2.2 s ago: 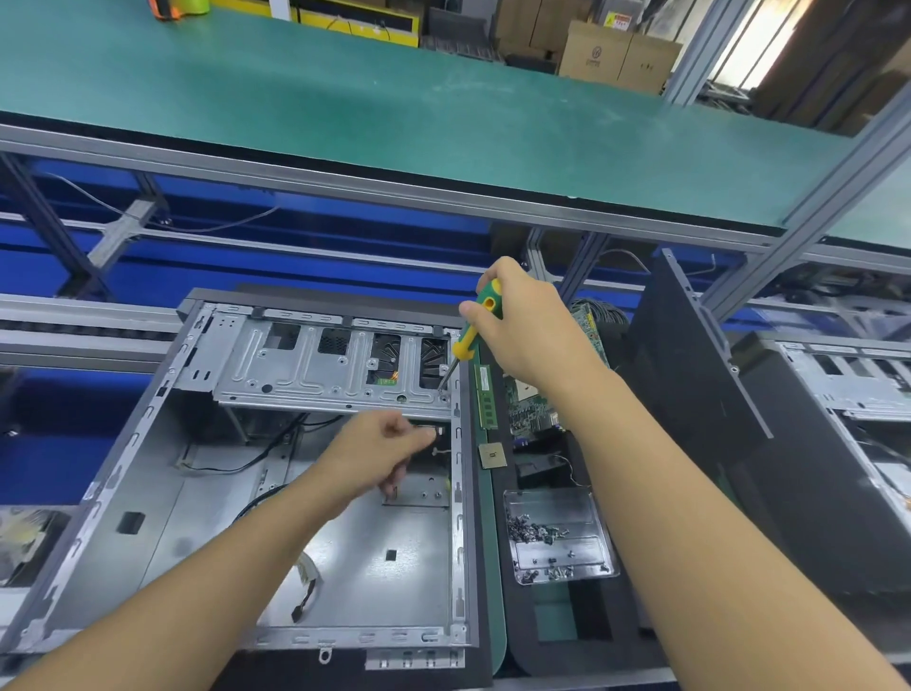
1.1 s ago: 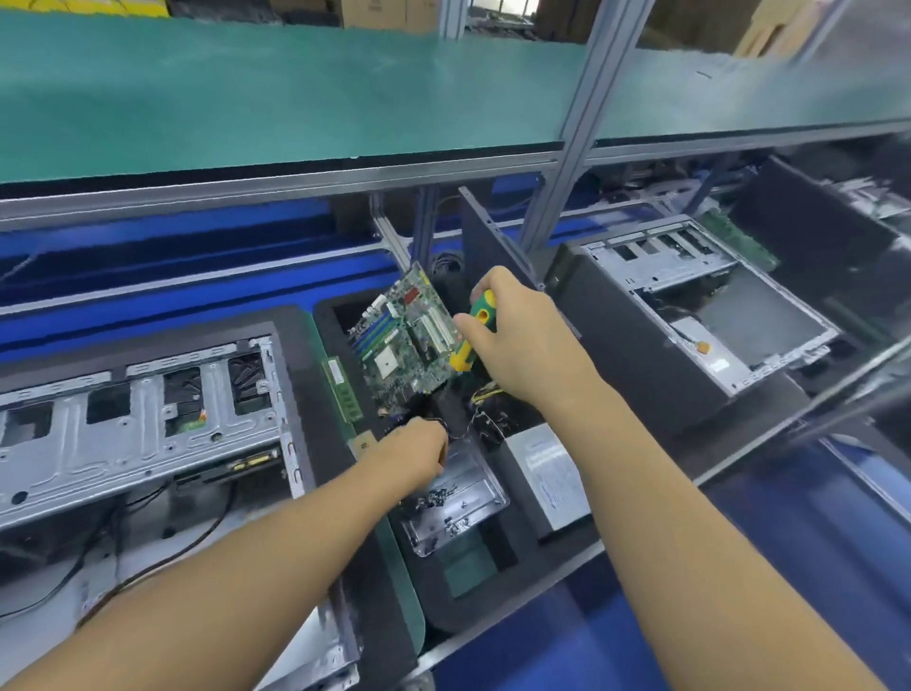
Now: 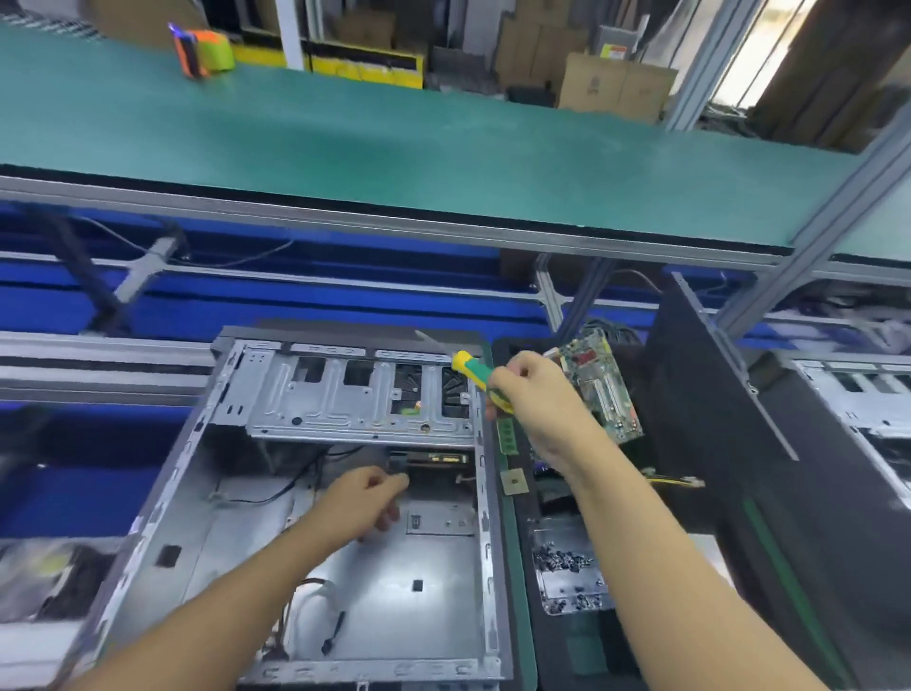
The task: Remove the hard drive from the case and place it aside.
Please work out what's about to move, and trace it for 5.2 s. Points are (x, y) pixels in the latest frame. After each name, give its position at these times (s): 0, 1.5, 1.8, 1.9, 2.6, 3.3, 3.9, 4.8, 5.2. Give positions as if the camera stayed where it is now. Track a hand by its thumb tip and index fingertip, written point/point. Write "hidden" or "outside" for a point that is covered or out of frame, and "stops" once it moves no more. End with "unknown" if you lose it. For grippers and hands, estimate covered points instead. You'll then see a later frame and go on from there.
green and yellow screwdriver: (474, 370) (412, 464) (588, 437) (631, 455) (770, 634) (770, 650) (709, 575) (365, 558) outside
silver hard drive: (430, 459) (379, 505) (551, 461) (606, 465) (837, 577) (840, 564) hidden hidden hidden
left hand: (405, 480)/(399, 498) (373, 457)/(381, 468) (466, 358)/(461, 419) (493, 374)/(471, 402) (672, 511)/(645, 490) (692, 531)/(701, 508) (627, 532)/(631, 521) (161, 558)/(183, 550) outside
right hand: (491, 379)/(507, 383) (382, 529)/(420, 479) (527, 443)/(547, 431) (580, 442)/(587, 449) (728, 589)/(723, 605) (737, 632)/(739, 644) (699, 567)/(717, 587) (337, 566)/(346, 593) outside

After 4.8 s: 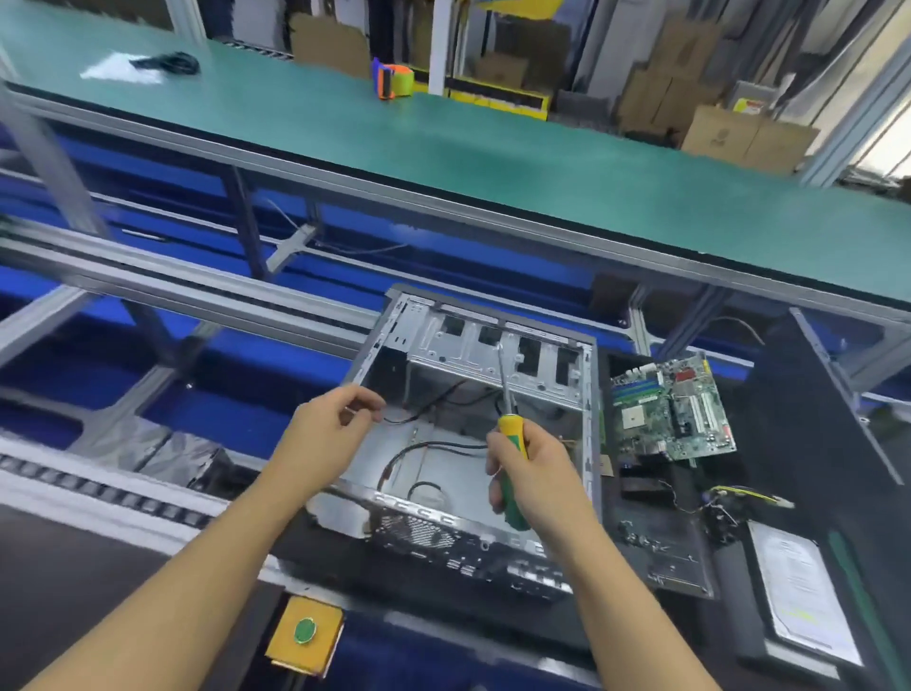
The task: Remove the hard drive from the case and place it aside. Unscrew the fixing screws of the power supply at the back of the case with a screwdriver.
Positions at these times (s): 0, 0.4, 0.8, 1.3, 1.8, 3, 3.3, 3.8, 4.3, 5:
green and yellow screwdriver: (512, 439) (280, 512) (298, 629) (295, 671) (271, 636) (507, 604) (631, 615) (734, 604) (737, 543) (650, 503)
left hand: (365, 413)/(384, 409) (146, 544)/(157, 542) outside/(234, 666) outside/(179, 688) outside/(173, 681) (347, 574)/(369, 569) (442, 545)/(459, 543) (503, 520)/(517, 512) (475, 464)/(488, 459) (431, 432)/(448, 430)
right hand: (491, 440)/(495, 459) (258, 521)/(261, 534) (288, 650)/(299, 631) (300, 689)/(294, 632) (268, 658)/(278, 653) (489, 600)/(492, 619) (612, 606)/(608, 623) (721, 598)/(700, 589) (724, 535)/(713, 521) (644, 498)/(633, 487)

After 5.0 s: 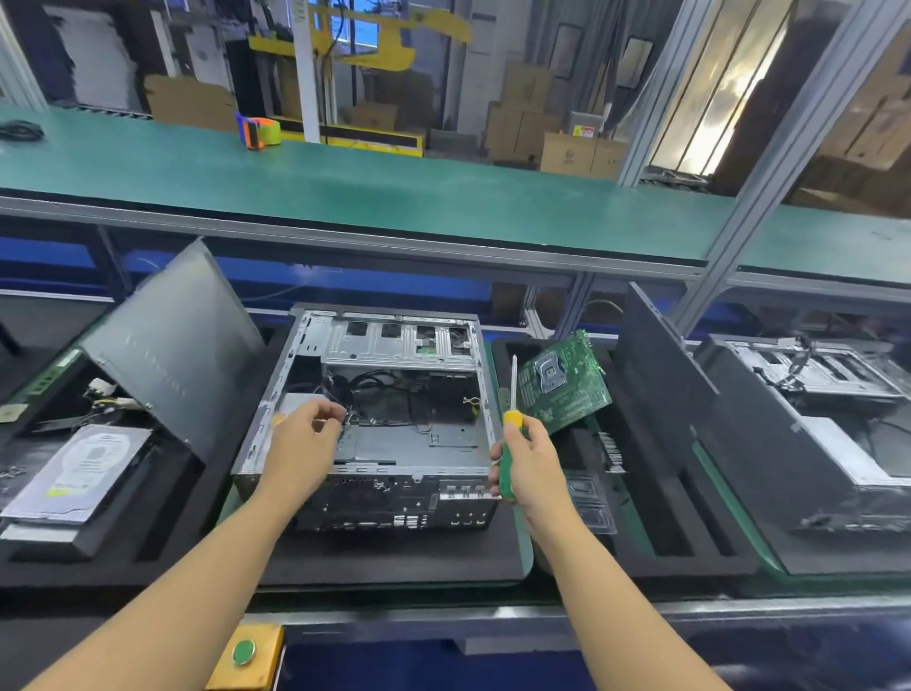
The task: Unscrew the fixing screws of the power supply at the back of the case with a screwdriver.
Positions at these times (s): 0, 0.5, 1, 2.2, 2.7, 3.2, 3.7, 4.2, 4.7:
green and yellow screwdriver: (511, 427) (463, 431) (448, 413) (443, 391) (342, 436) (354, 549) (331, 573) (332, 570) (316, 574)
open computer case with power supply: (384, 417) (384, 417) (384, 417) (362, 411) (369, 414) (378, 418) stops
left hand: (330, 418)/(345, 413) (303, 433)/(320, 430) (305, 417)/(324, 416) (279, 419)/(241, 400) (296, 438)/(272, 401) (311, 494)/(337, 455) (323, 488)/(335, 460) (321, 488)/(333, 460) (309, 490)/(325, 436)
right hand: (506, 425)/(497, 419) (458, 432)/(450, 420) (447, 419)/(454, 409) (439, 410)/(432, 396) (349, 453)/(327, 434) (351, 546)/(342, 524) (329, 572)/(318, 537) (334, 574)/(325, 539) (306, 574)/(295, 589)

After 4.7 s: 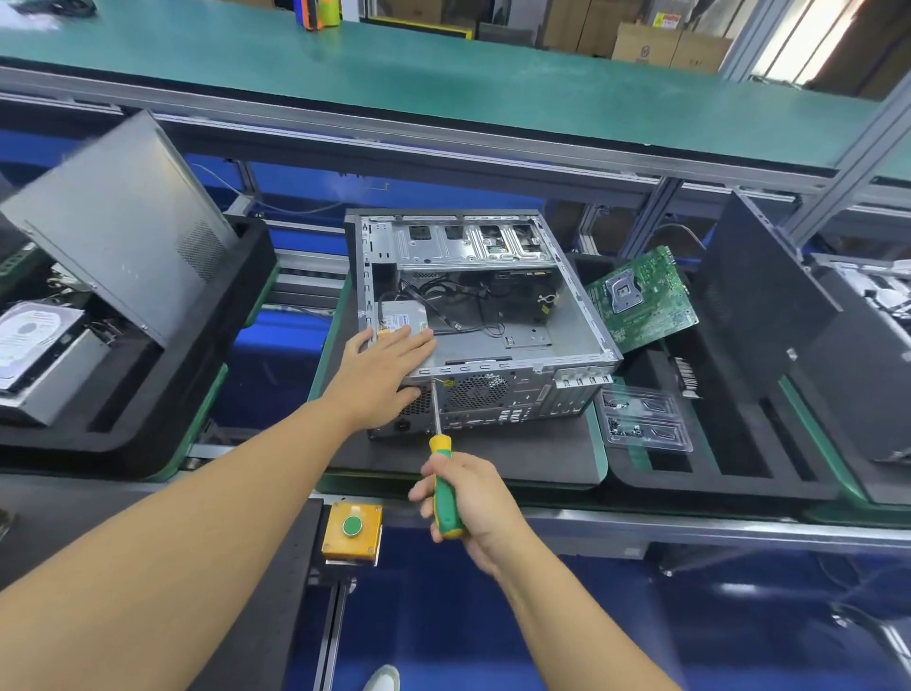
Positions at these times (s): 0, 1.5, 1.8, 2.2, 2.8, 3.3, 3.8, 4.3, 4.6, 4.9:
left hand: (418, 385)/(432, 334) (418, 384)/(433, 333) (417, 384)/(431, 337) (404, 383)/(421, 355) (416, 388)/(422, 354) (413, 390)/(423, 351) (409, 390)/(423, 352) (409, 392)/(424, 351) (409, 391)/(423, 351) (403, 380)/(405, 373)
right hand: (432, 458)/(422, 470) (446, 466)/(419, 489) (438, 469)/(452, 475) (445, 467)/(442, 477) (440, 474)/(457, 474) (434, 480)/(436, 479) (437, 472)/(433, 474) (445, 471)/(428, 475) (450, 453)/(433, 473) (433, 481)/(445, 465)

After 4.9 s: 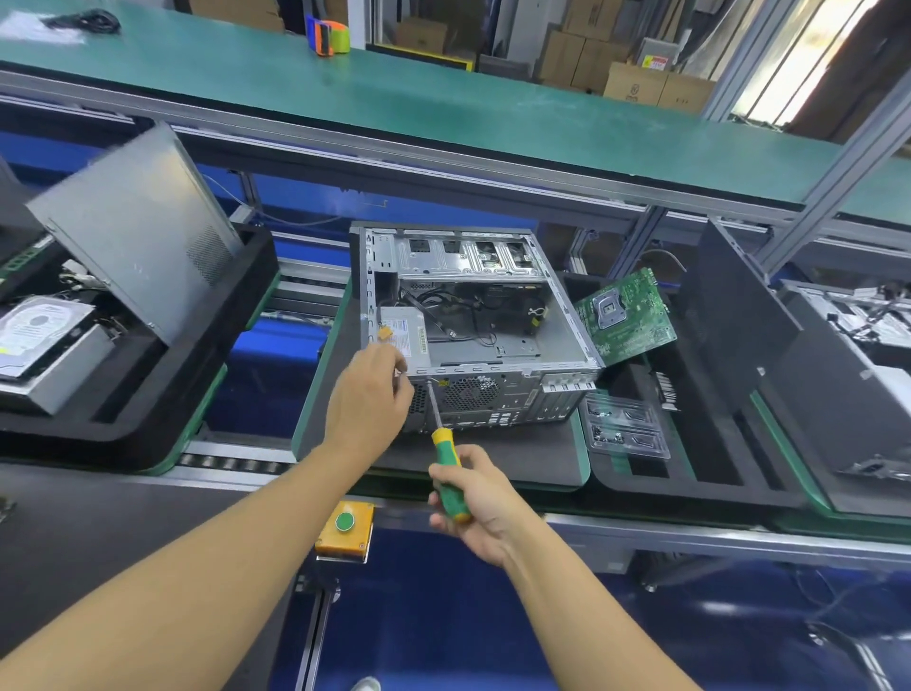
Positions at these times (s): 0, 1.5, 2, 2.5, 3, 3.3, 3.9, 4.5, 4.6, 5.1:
green and yellow screwdriver: (446, 450) (614, 459) (726, 488) (720, 495) (649, 423) (553, 425) (405, 475) (378, 490) stops
left hand: (401, 378)/(403, 372) (562, 462)/(566, 463) (622, 424)/(625, 431) (608, 405)/(627, 401) (636, 417)/(643, 413) (465, 355)/(490, 343) (377, 395)/(387, 358) stops
right hand: (426, 473)/(438, 460) (599, 476)/(597, 465) (710, 499)/(707, 492) (704, 504)/(701, 499) (650, 424)/(632, 432) (550, 432)/(529, 420) (410, 481)/(389, 484) (379, 496)/(364, 501) stops

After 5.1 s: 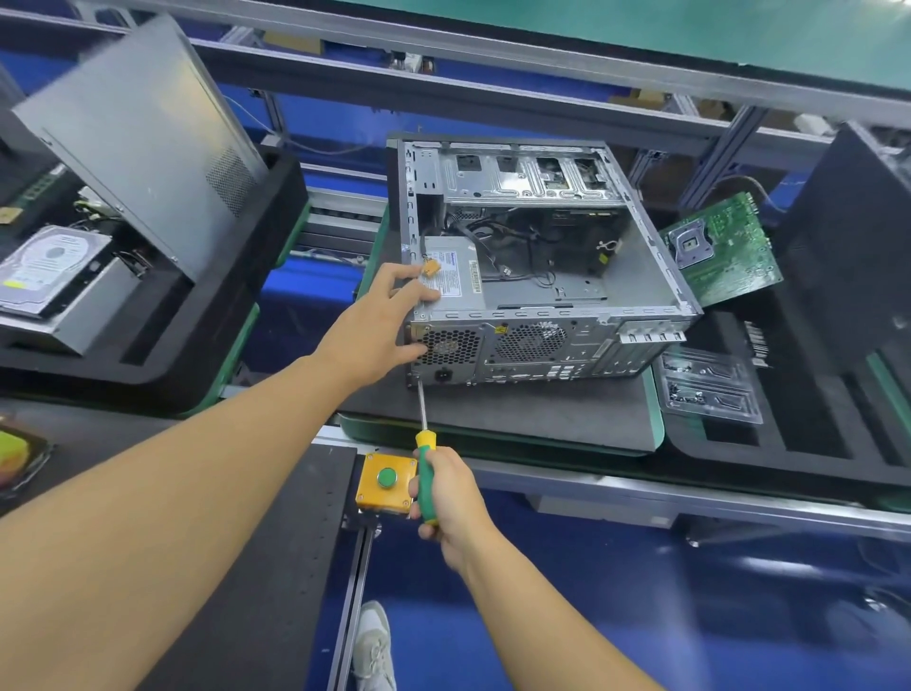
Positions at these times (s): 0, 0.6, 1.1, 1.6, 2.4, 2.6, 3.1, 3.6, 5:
left hand: (423, 349)/(429, 301) (423, 350)/(429, 301) (423, 348)/(432, 300) (424, 348)/(430, 299) (424, 348)/(430, 298) (423, 348)/(430, 298) (421, 347)/(431, 297) (393, 347)/(381, 280) (428, 392)/(421, 397)
right hand: (430, 457)/(411, 459) (433, 456)/(404, 459) (419, 452)/(404, 461) (412, 451)/(410, 464) (428, 470)/(405, 478) (415, 476)/(428, 468) (401, 478)/(420, 471) (394, 467)/(406, 468) (421, 460)/(403, 473)

